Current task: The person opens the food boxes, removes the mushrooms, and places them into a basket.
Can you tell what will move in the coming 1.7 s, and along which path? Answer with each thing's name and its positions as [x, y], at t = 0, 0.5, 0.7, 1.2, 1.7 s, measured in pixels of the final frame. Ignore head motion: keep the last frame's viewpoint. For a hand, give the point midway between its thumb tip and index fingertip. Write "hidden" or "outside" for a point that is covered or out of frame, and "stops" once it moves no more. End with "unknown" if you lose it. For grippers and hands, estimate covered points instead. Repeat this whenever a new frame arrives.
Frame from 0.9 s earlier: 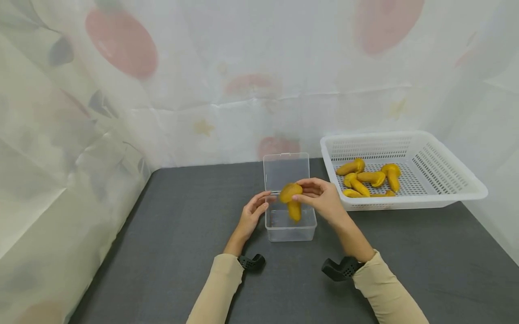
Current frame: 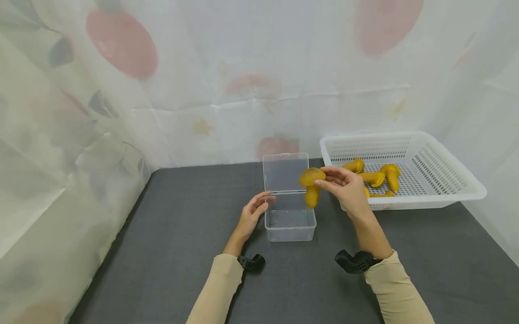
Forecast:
yellow-brown mushroom: [312, 185] [340, 173] [348, 171] [363, 171] [370, 181]
right hand: [314, 177] [345, 165] [353, 163] [366, 162] [375, 167]

